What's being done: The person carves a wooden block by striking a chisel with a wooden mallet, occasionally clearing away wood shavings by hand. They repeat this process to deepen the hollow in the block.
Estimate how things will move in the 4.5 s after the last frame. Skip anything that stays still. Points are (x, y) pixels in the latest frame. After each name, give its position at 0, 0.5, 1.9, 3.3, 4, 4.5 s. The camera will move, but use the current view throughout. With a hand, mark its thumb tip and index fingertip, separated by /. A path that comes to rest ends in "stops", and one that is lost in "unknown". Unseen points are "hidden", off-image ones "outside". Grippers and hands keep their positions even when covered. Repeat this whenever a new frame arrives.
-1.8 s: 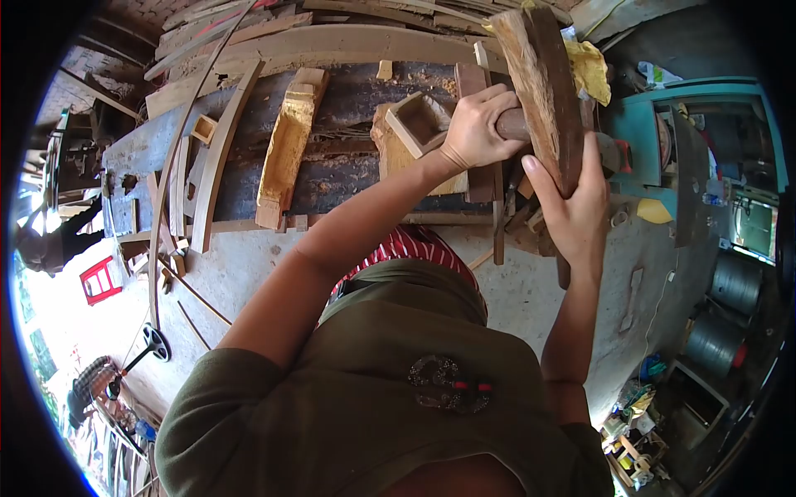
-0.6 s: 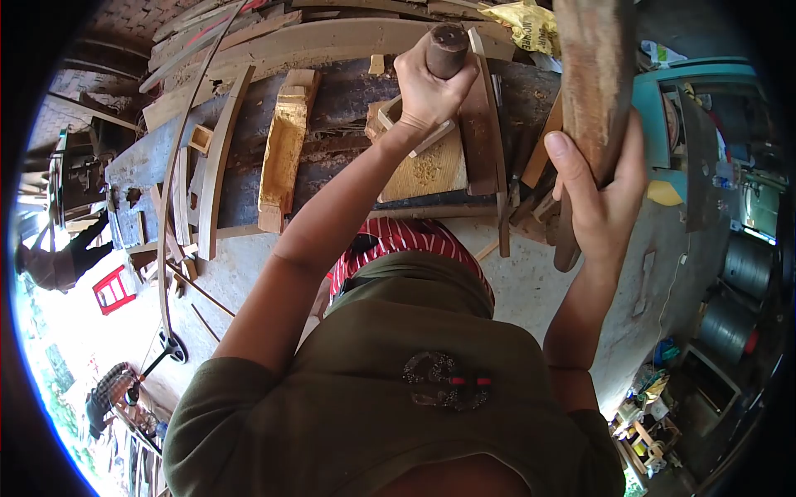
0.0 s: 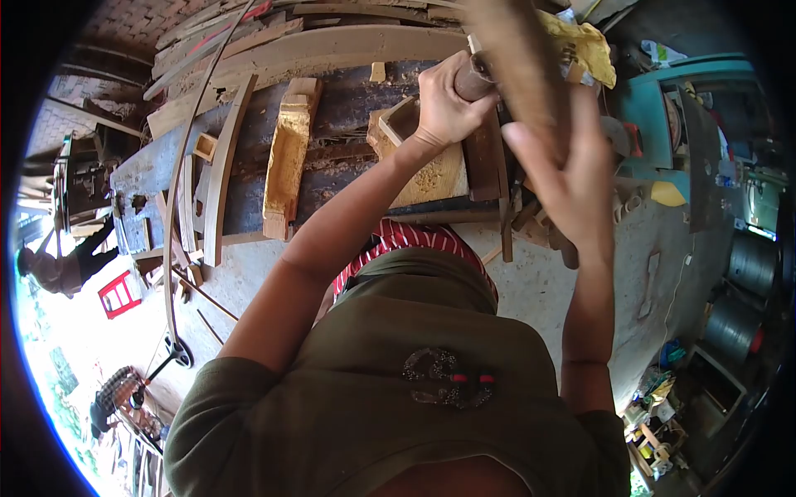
wooden-handled chisel: (469, 84) (404, 50) (417, 58) (426, 63) (379, 45) (447, 82)
rough wooden club mallet: (537, 99) (526, 119) (533, 110) (483, 74) (514, 118) (511, 96)
left hand: (497, 90)/(485, 66) (433, 40)/(423, 48) (445, 54)/(429, 60) (459, 56)/(441, 53) (412, 35)/(400, 39) (478, 79)/(460, 63)
right hand: (510, 128)/(545, 89) (511, 155)/(536, 118) (511, 146)/(543, 102) (482, 115)/(508, 72) (499, 153)/(529, 109) (496, 124)/(530, 68)

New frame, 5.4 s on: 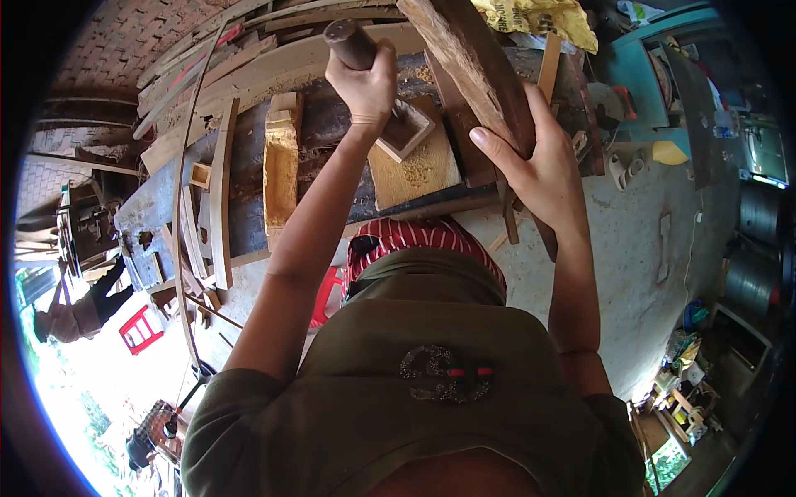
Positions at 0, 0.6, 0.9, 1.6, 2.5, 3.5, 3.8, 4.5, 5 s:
wooden-handled chisel: (357, 55) (420, 67) (340, 51) (406, 71) (380, 61) (341, 44) (364, 49) (376, 53) (389, 56)
rough wooden club mallet: (490, 93) (507, 60) (472, 88) (452, 66) (497, 90) (475, 92) (479, 77) (505, 56) (476, 43)
left hand: (384, 42)/(373, 47) (442, 67)/(425, 52) (371, 40)/(359, 45) (436, 62)/(413, 47) (406, 50)/(392, 54) (368, 35)/(356, 41) (388, 41)/(374, 44) (406, 42)/(388, 40) (421, 51)/(397, 34)
right hand: (480, 129)/(503, 79) (468, 92)/(495, 34) (473, 135)/(499, 75) (449, 103)/(477, 40) (488, 134)/(516, 80) (471, 140)/(498, 83) (471, 125)/(497, 71) (466, 78)/(496, 20) (451, 77)/outside

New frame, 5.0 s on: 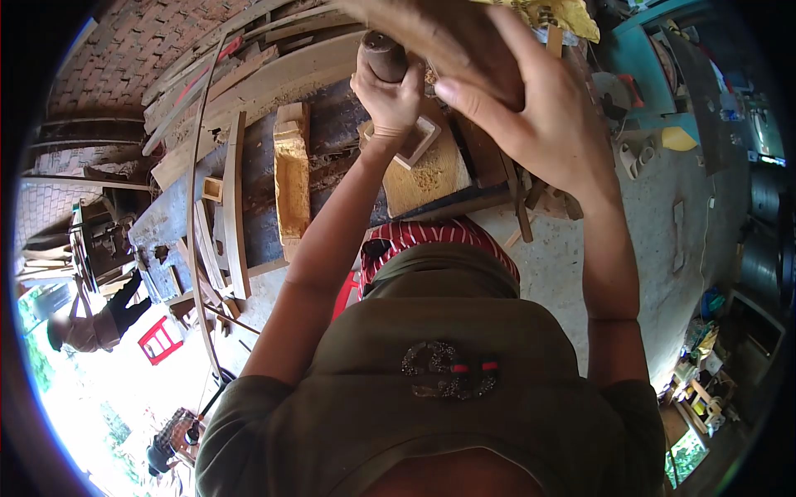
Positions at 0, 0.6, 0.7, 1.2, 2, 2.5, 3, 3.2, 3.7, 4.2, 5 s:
wooden-handled chisel: (388, 66) (305, 76) (311, 73) (379, 65) (392, 61) (357, 50) (391, 68) (399, 80) (370, 65) (429, 86) (450, 88)
rough wooden club mallet: (470, 52) (478, 85) (488, 79) (541, 60) (530, 61) (489, 62) (497, 57) (435, 65) (477, 92) (469, 83) (533, 71)
left hand: (419, 58)/(393, 43) (329, 57)/(321, 66) (337, 53)/(327, 63) (408, 53)/(387, 50) (421, 51)/(397, 43) (389, 41)/(371, 44) (418, 58)/(395, 46) (429, 77)/(403, 53) (398, 52)/(384, 49) (456, 82)/(434, 68) (473, 88)/(451, 73)
right hand: (448, 89)/(471, 5) (481, 129)/(503, 73) (486, 125)/(510, 68) (481, 69)/outside (492, 64)/outside (473, 103)/(499, 48) (467, 96)/(500, 8) (454, 115)/(473, 55) (474, 140)/(499, 83) (473, 129)/(496, 71) (503, 125)/(537, 60)

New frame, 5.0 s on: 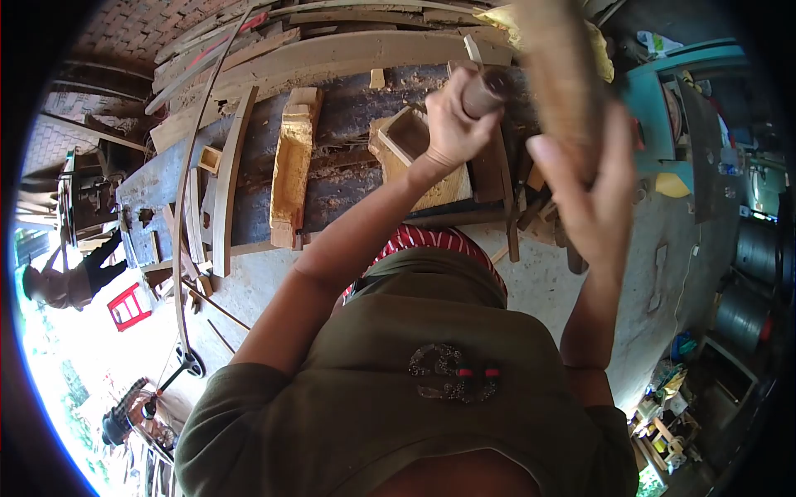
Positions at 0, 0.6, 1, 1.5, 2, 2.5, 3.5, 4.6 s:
wooden-handled chisel: (478, 99) (439, 52) (437, 66) (489, 98) (392, 47) (475, 94) (480, 92) (467, 84)
rough wooden club mallet: (567, 99) (556, 123) (557, 126) (559, 100) (540, 110) (527, 95) (558, 99) (569, 105)
left hand: (499, 104)/(482, 86) (465, 62)/(451, 53) (465, 64)/(444, 63) (509, 106)/(491, 88) (424, 39)/(405, 43) (493, 97)/(478, 85) (497, 100)/(482, 77) (485, 94)/(469, 78)
right hand: (533, 142)/(571, 91) (540, 161)/(569, 124) (541, 165)/(569, 122) (543, 139)/(574, 96) (527, 147)/(552, 110) (517, 137)/(546, 93) (541, 135)/(576, 91) (541, 132)/(571, 84)

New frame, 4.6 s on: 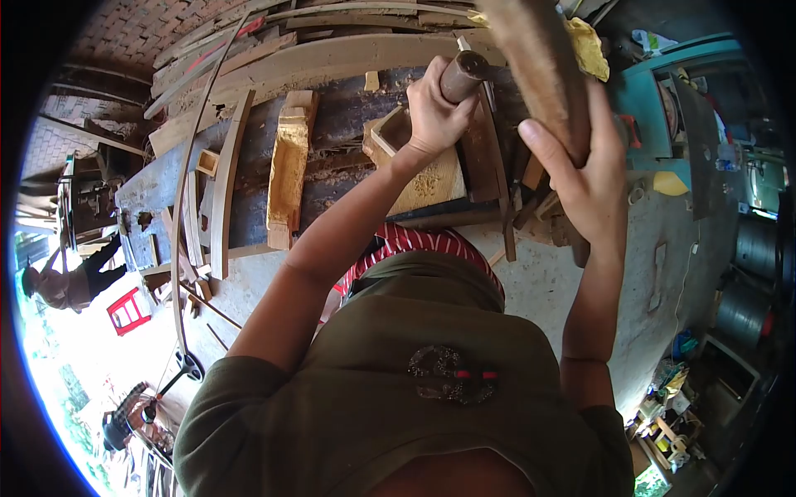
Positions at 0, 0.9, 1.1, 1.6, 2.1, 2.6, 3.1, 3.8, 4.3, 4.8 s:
wooden-handled chisel: (456, 82) (452, 86) (424, 55) (391, 74) (403, 79) (436, 75) (359, 89) (297, 113) (295, 90) (355, 66)
rough wooden club mallet: (552, 93) (501, 83) (521, 104) (541, 146) (492, 149) (501, 149) (511, 163) (511, 163) (511, 163) (509, 149)
hollowed square wooden block: (396, 132) (396, 132) (396, 132) (393, 161) (388, 169) (429, 147) (416, 132) (430, 142) (418, 141) (425, 139)
left hand: (475, 91)/(459, 76) (476, 86)/(461, 69) (448, 59)/(436, 48) (430, 82)/(410, 63) (431, 83)/(402, 60) (462, 81)/(435, 57) (385, 78)/(362, 88) (324, 99)/(312, 101) (336, 68)/(325, 74) (377, 44)/(384, 56)
right hand: (527, 122)/(556, 75) (489, 121)/(518, 76) (502, 143)/(528, 91) (521, 175)/(544, 145) (486, 172)/(508, 144) (496, 165)/(515, 145) (401, 162)/(449, 108) (470, 133)/(453, 133) (449, 143)/(422, 125) (504, 154)/(513, 138)

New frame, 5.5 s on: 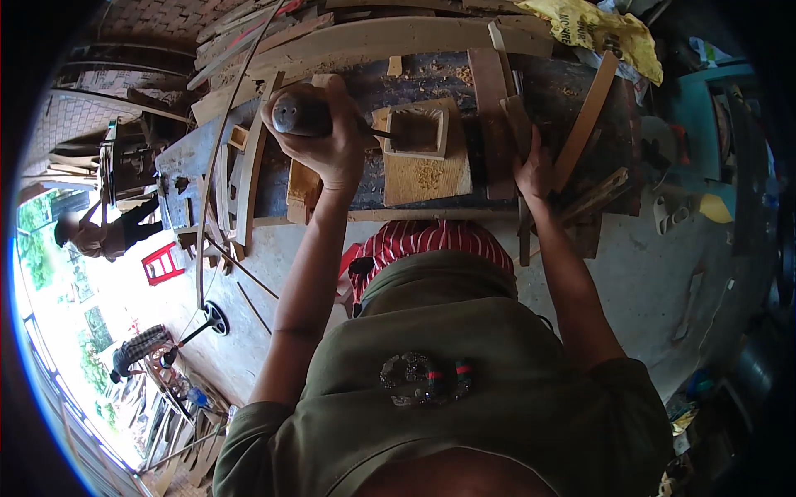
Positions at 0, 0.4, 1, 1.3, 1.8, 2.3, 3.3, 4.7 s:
wooden-handled chisel: (317, 116) (348, 107) (334, 96) (356, 98) (372, 77) (350, 89) (359, 78) (339, 106)
rough wooden club mallet: (522, 139) (533, 146) (476, 69) (388, 79) (364, 65) (237, 128) (327, 90) (320, 321)
left hand: (342, 84)/(307, 90) (381, 78)/(343, 76) (371, 66)/(327, 63) (392, 75)/(355, 71) (411, 60)/(369, 48) (387, 80)/(346, 68) (399, 65)/(363, 61) (370, 82)/(342, 58)
right hand: (520, 156)/(536, 125) (520, 138)/(550, 118) (455, 65)/outside (408, 66)/outside (379, 38)/outside (306, 82)/outside (379, 69)/outside (362, 132)/(360, 48)

